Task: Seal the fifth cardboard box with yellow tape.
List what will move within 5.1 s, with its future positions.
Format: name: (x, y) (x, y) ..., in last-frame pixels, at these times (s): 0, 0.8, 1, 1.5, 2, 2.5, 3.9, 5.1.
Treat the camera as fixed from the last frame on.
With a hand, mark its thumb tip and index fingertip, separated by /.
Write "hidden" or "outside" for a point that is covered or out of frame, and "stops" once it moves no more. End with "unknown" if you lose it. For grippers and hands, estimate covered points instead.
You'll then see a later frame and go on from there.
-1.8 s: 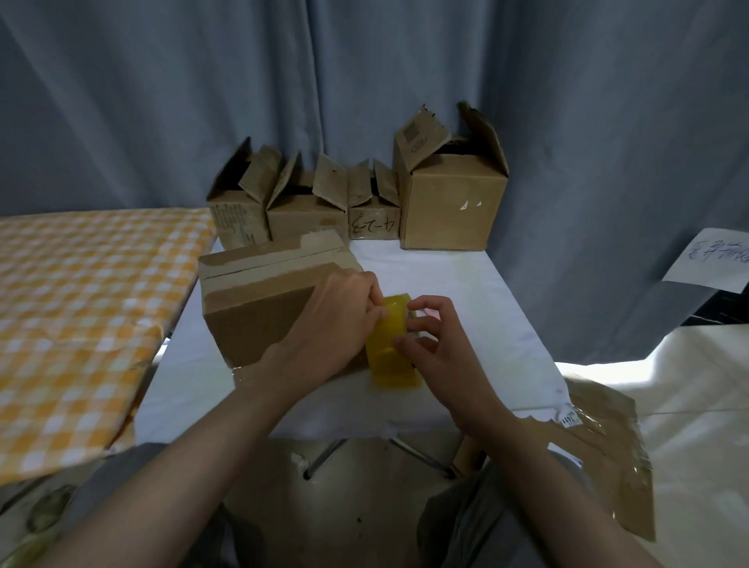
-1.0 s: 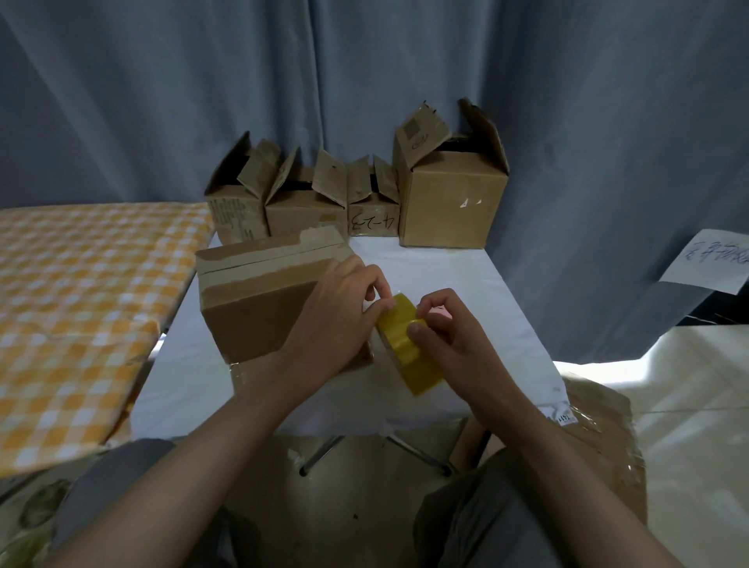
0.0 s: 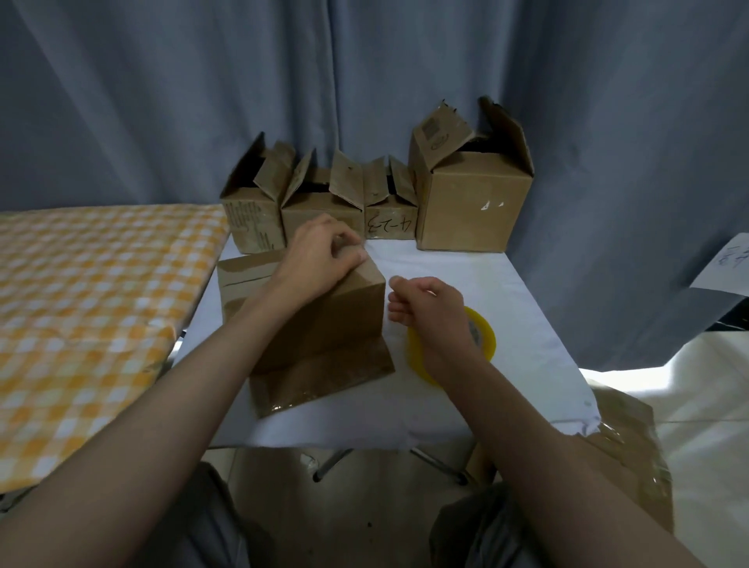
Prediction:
small cardboard box with white labels: (307, 314) (306, 324) (306, 324) (305, 322) (305, 322) (302, 331) (319, 314) (319, 308)
yellow tape roll: (454, 345) (454, 345) (454, 345) (454, 345) (454, 345) (454, 345) (444, 342) (453, 405)
left hand: (366, 251)/(360, 239) (362, 237)/(354, 242) (358, 237)/(356, 239) (372, 267)/(380, 263) (365, 267)/(370, 259) (339, 263)/(343, 231) (355, 347)/(344, 265) (374, 335)/(377, 330)
right hand: (394, 280)/(395, 289) (385, 289)/(384, 282) (388, 290)/(378, 286) (379, 283)/(381, 289) (370, 271)/(379, 279) (368, 244)/(363, 247) (433, 372)/(437, 348) (437, 390)/(442, 379)

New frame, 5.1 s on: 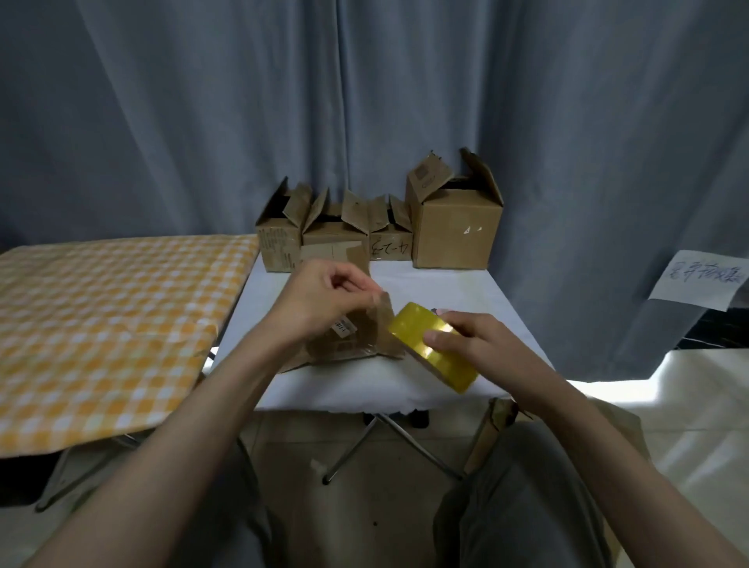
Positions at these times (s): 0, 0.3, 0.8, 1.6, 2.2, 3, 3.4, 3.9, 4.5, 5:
yellow tape roll: (433, 347) (395, 361) (425, 323) (421, 326) (419, 330) (423, 339) (423, 339) (423, 339) (426, 329) (433, 325)
small pink box cutter: hidden hidden (448, 312) (448, 312) (448, 312) (448, 312) (458, 293) (440, 277) (452, 296) (406, 317)
left hand: (379, 299)/(381, 294) (347, 295)/(344, 297) (295, 292)/(290, 304) (297, 315)/(288, 330) (365, 294)/(349, 268) (367, 298)/(349, 271) (386, 282)/(360, 262) (405, 296)/(392, 285) (410, 300)/(385, 289) (408, 301)/(385, 289)
right hand: (422, 335)/(427, 336) (400, 316)/(397, 332) (380, 279)/(419, 303) (370, 297)/(408, 304) (379, 293)/(406, 309) (441, 287)/(438, 292) (455, 295)/(464, 294) (432, 281)/(437, 277) (451, 297)/(451, 298) (400, 313)/(406, 315)

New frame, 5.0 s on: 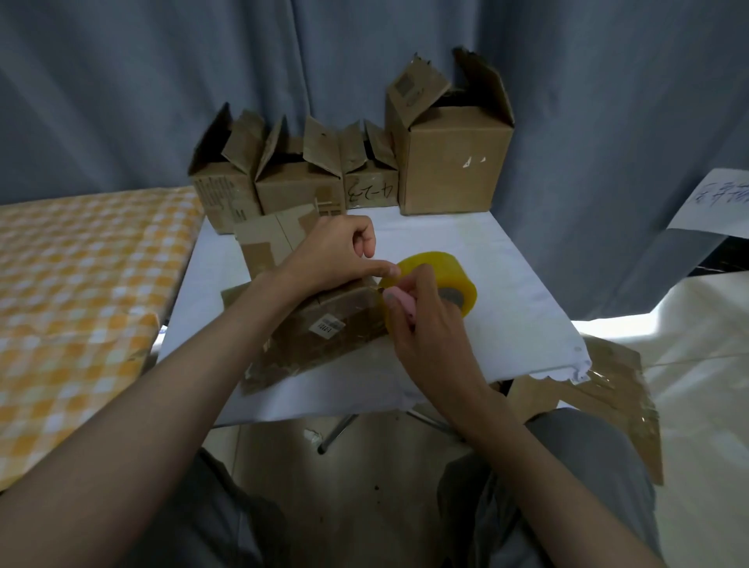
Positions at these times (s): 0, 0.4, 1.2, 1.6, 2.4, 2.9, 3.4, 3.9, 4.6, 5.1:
yellow tape roll: (431, 290) (427, 297) (428, 299) (426, 300) (449, 269) (454, 282) (479, 287) (469, 262) (385, 276) (385, 276)
small pink box cutter: (400, 302) (496, 256) (483, 310) stops
left hand: (400, 270)/(368, 255) (401, 270)/(369, 257) (367, 225)/(361, 236) (356, 247)/(349, 239) (374, 272)/(360, 248) (441, 225)/(436, 216) (461, 225)/(461, 226) (439, 218)/(429, 177) (293, 288)/(283, 272) (261, 298)/(246, 306)
right hand: (390, 293)/(399, 295) (485, 249)/(500, 248) (377, 266)/(372, 266) (384, 272)/(377, 282) (417, 229)/(409, 237) (448, 219)/(438, 211) (467, 246)/(472, 227) (461, 239)/(466, 229) (367, 237)/(379, 250) (345, 270)/(361, 268)

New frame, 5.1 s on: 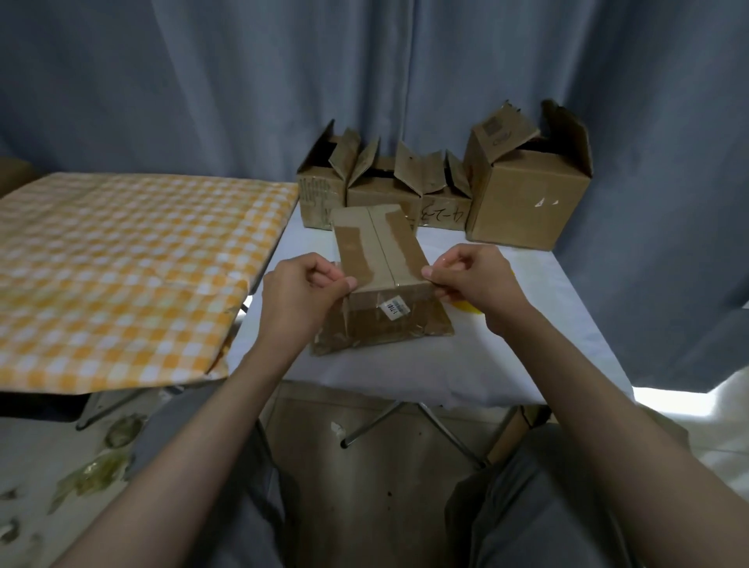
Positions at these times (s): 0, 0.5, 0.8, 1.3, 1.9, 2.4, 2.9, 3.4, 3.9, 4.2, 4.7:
small cardboard box with white labels: (382, 279) (382, 279) (382, 279) (382, 279) (382, 279) (381, 275) (363, 278) (374, 222) (375, 283) (379, 243) (381, 276)
left hand: (354, 279)/(341, 283) (360, 294)/(352, 277) (357, 296)/(353, 285) (389, 292)/(372, 281) (361, 293)/(362, 265) (361, 294)/(365, 268) (361, 216)/(339, 208) (327, 160)/(308, 148) (320, 261)/(308, 263) (321, 251)/(314, 232) (292, 271)/(311, 253)
right hand: (424, 272)/(437, 273) (430, 291)/(429, 268) (426, 293)/(423, 279) (399, 289)/(416, 283) (415, 292)/(415, 279) (409, 289)/(418, 284) (430, 264)/(431, 244) (441, 205)/(457, 187) (436, 267)/(449, 260) (445, 261)/(456, 240) (475, 274)/(467, 268)

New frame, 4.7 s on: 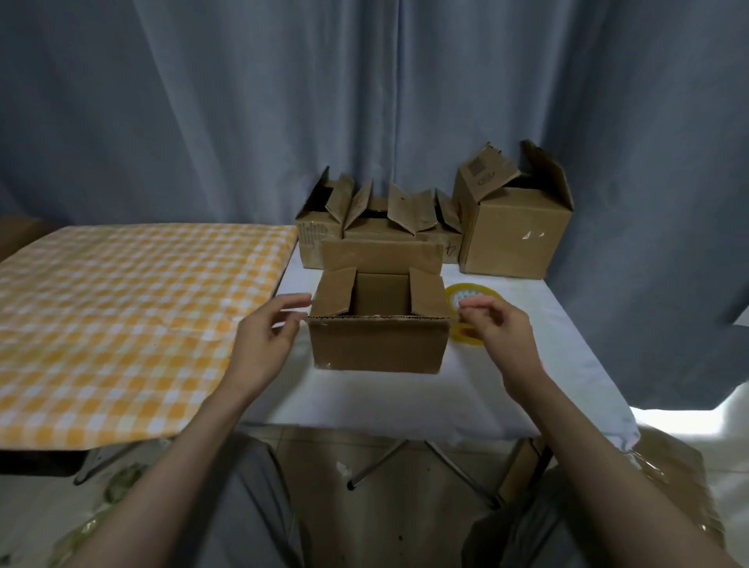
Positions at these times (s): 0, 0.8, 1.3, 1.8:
small cardboard box with white labels: (380, 316) (381, 315) (376, 319) (343, 308)
left hand: (294, 316)/(312, 298) (348, 296)/(330, 230) (352, 310)/(337, 293) (325, 318)/(325, 296)
right hand: (469, 310)/(462, 304) (441, 307)/(450, 296) (412, 300)/(427, 302) (351, 316)/(368, 279)

